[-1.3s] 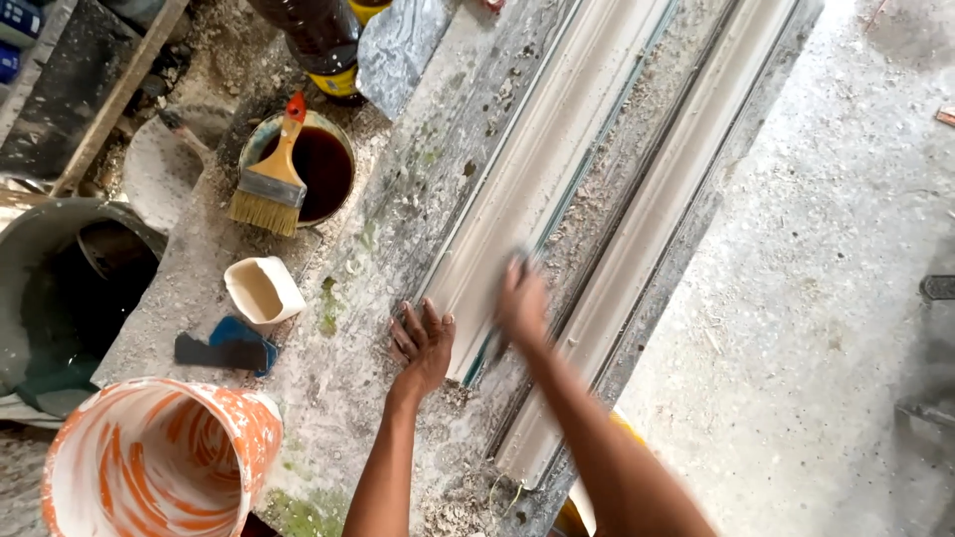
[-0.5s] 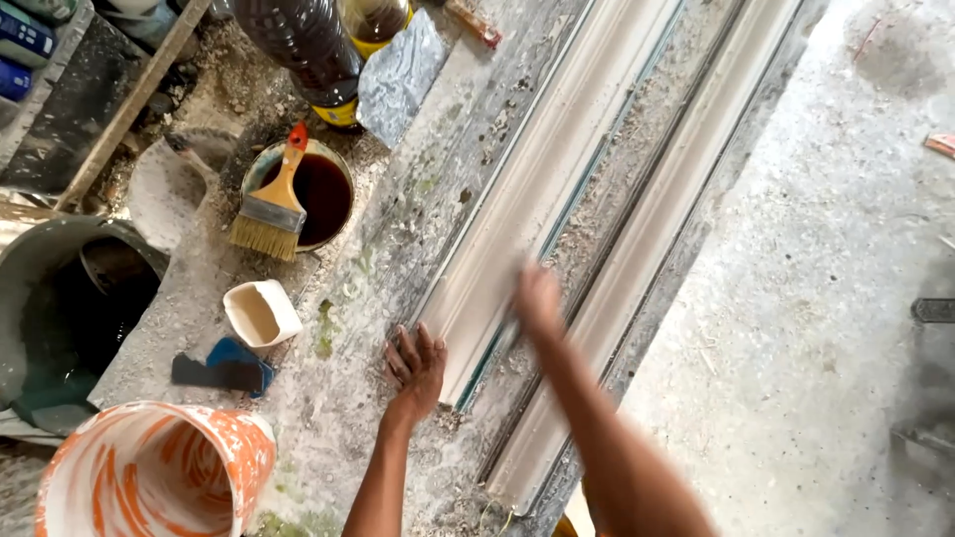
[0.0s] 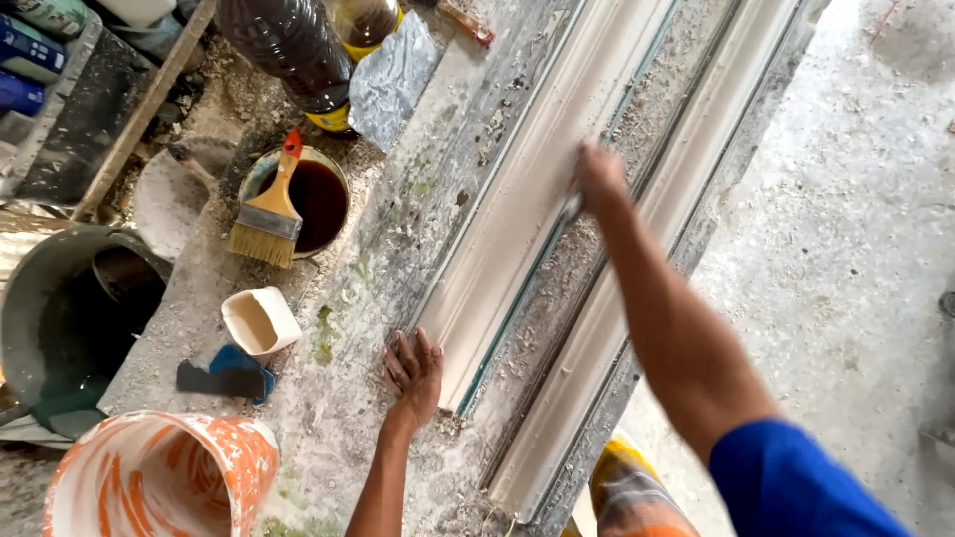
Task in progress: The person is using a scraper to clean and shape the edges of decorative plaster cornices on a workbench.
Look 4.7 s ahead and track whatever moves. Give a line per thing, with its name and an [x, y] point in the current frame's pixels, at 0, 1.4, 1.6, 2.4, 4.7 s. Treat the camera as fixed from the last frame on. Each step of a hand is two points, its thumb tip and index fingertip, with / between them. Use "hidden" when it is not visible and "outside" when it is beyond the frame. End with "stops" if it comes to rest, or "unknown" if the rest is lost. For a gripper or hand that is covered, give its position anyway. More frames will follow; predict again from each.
small metal scraper: [582, 182] outside [645, 69] [626, 96] outside
right hand: [580, 154]/[570, 174] outside [653, 23]/[639, 51] [632, 49]/[622, 75] outside

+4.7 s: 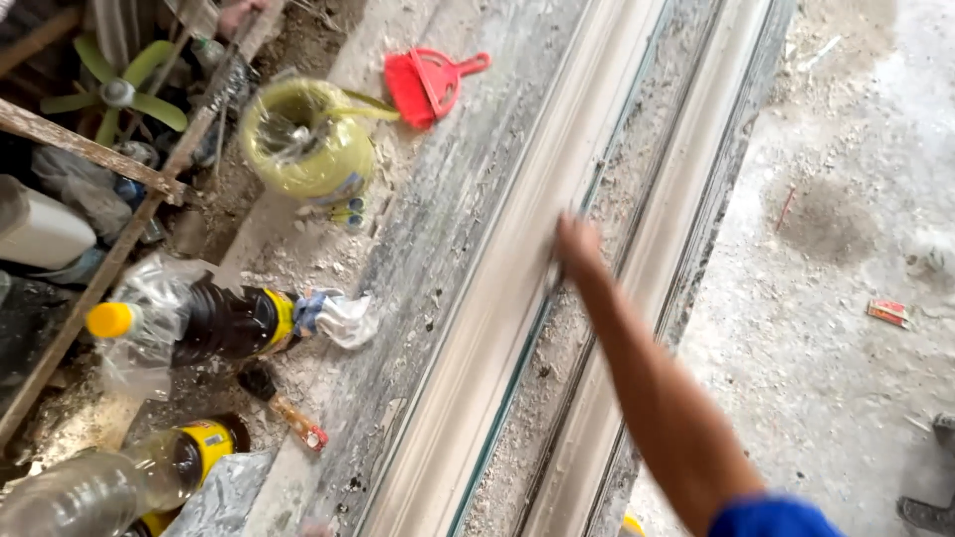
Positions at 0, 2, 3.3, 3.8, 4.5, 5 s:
small metal scraper: [560, 257] [588, 198] [635, 90] [648, 69] outside [654, 32]
left hand: [394, 497]/[360, 475] [496, 310]/[457, 289] unknown
right hand: [561, 223]/[554, 244] [588, 170]/[592, 175] [632, 52]/[629, 72] [648, 42]/[653, 59] outside outside/[651, 15]

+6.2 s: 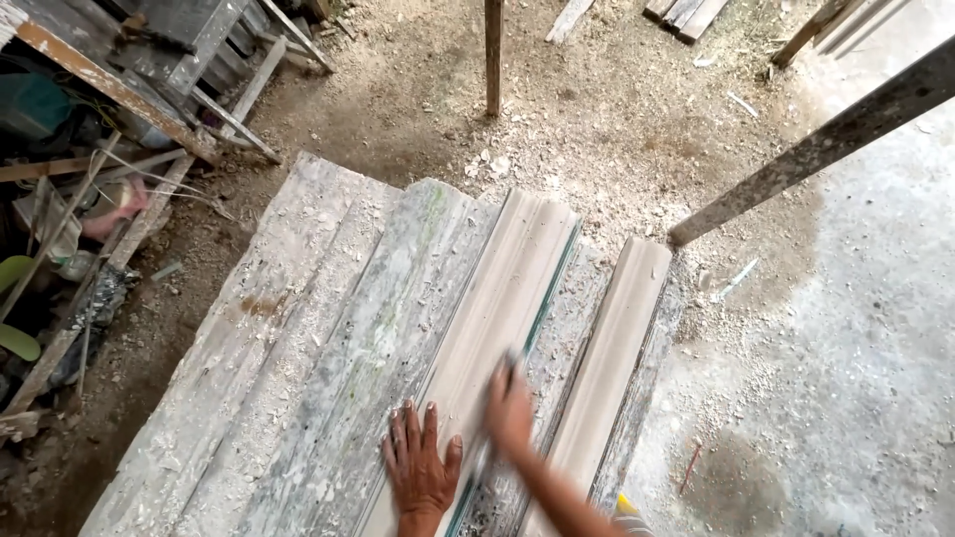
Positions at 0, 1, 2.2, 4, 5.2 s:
small metal scraper: [500, 395] [574, 244] [594, 231] [585, 309] [618, 169]
left hand: [456, 437]/[428, 401] [462, 431]/[431, 397] [461, 430]/[433, 396] outside [678, 493]/[650, 516]
right hand: [501, 366]/[517, 347] [573, 213]/[564, 232] [596, 223]/[584, 231] [566, 336]/[549, 326] [602, 194]/[595, 196]

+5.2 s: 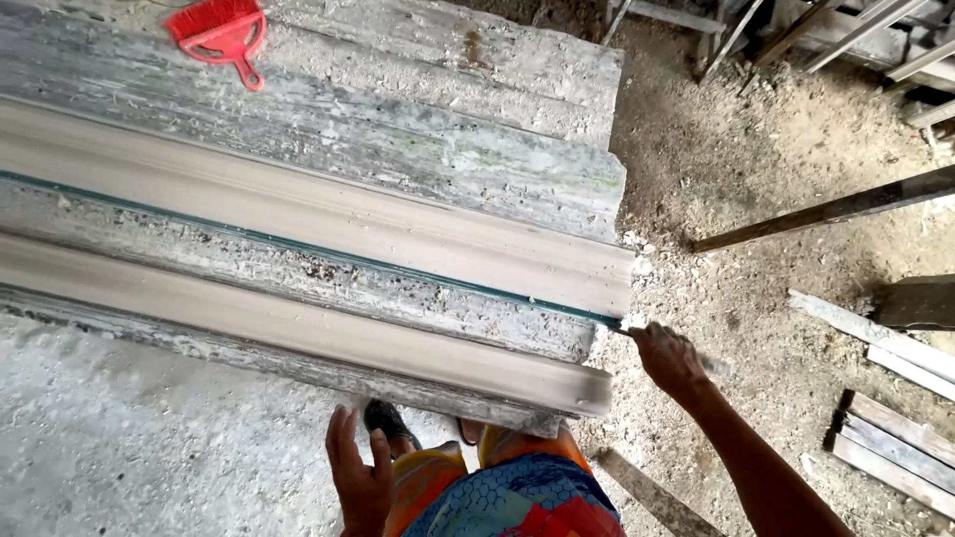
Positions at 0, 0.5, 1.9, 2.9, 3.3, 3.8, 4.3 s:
small metal scraper: [668, 348] [619, 363] [494, 299] [517, 301] [307, 247] [37, 185] outside
left hand: [377, 434]/[353, 412] [353, 478]/[326, 460] [368, 400]/[343, 385] [322, 314]/[294, 298] [203, 268]/[175, 248] outside outside
right hand: [639, 337]/[635, 333] [618, 339]/[607, 341] [463, 305]/[457, 290] [488, 307]/[489, 298] [274, 258]/[296, 252] outside/[25, 187] outside

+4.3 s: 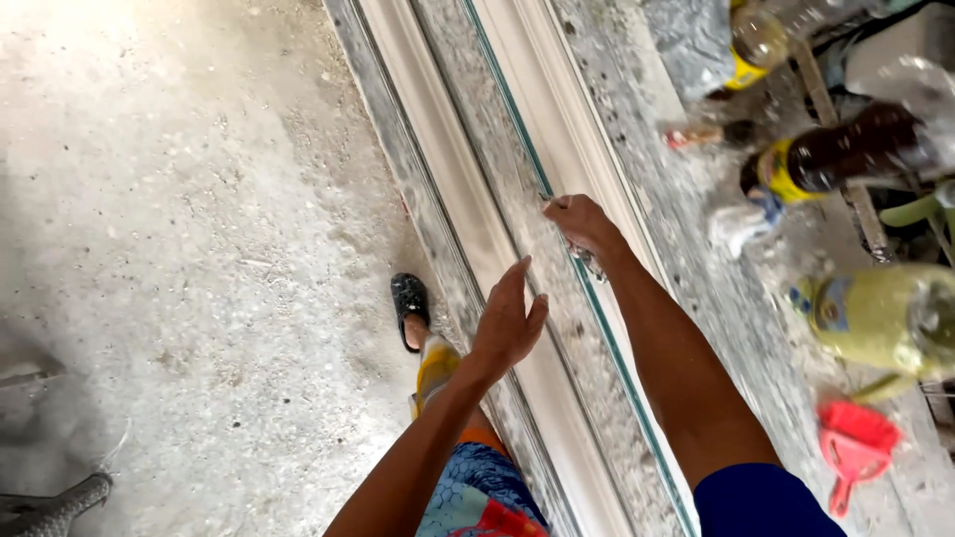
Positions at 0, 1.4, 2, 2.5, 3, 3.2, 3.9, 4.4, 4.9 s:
small metal scraper: [575, 236] [501, 22] [639, 351] outside outside outside outside outside outside
left hand: [543, 298]/[524, 259] [390, 185]/[365, 170] [482, 488]/[447, 444] outside outside outside outside outside outside
right hand: [542, 207]/[548, 216] [482, 0]/[482, 11] [631, 335]/[626, 350] outside outside outside outside outside outside

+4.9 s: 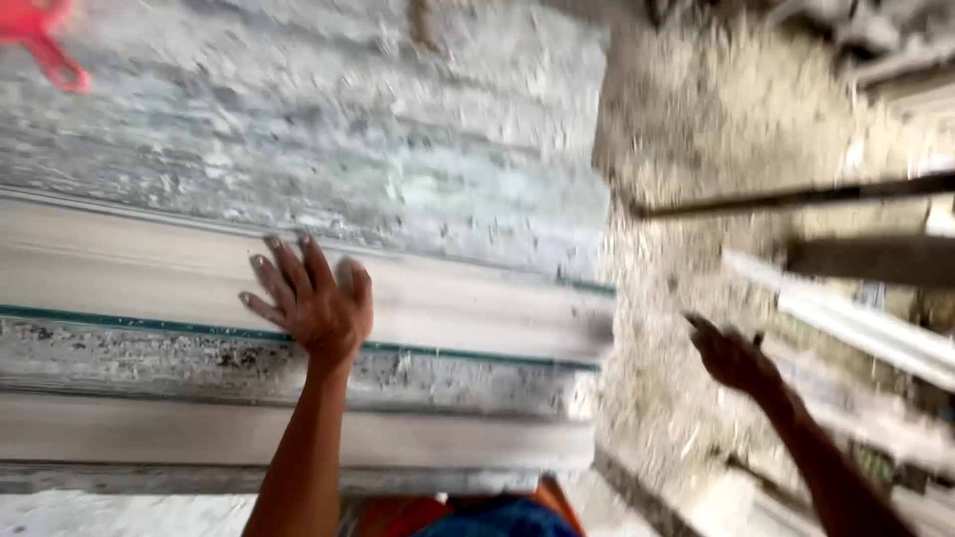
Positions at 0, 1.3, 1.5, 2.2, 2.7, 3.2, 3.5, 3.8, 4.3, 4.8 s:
small metal scraper: [722, 340] [613, 333] [482, 310] [586, 320] [356, 291] [598, 302] [378, 281] [516, 295] [592, 332] [609, 328]
left hand: [358, 277]/[311, 248] [213, 283]/[142, 296] [212, 293]/[145, 299] [220, 293]/[153, 294] [223, 299]/[162, 296] [217, 298]/[150, 296] [224, 300]/[155, 297] [221, 300]/[155, 296] [208, 297]/[149, 293] [116, 304]/[44, 308]
right hand: [666, 336]/[653, 315] [597, 338]/[584, 316] [461, 317]/[461, 299] [567, 326]/[562, 308] [270, 291]/[304, 291] [578, 308]/[582, 299] [334, 267]/[348, 272] [487, 290]/[520, 313] [583, 335]/[568, 306] [599, 339]/[593, 319]

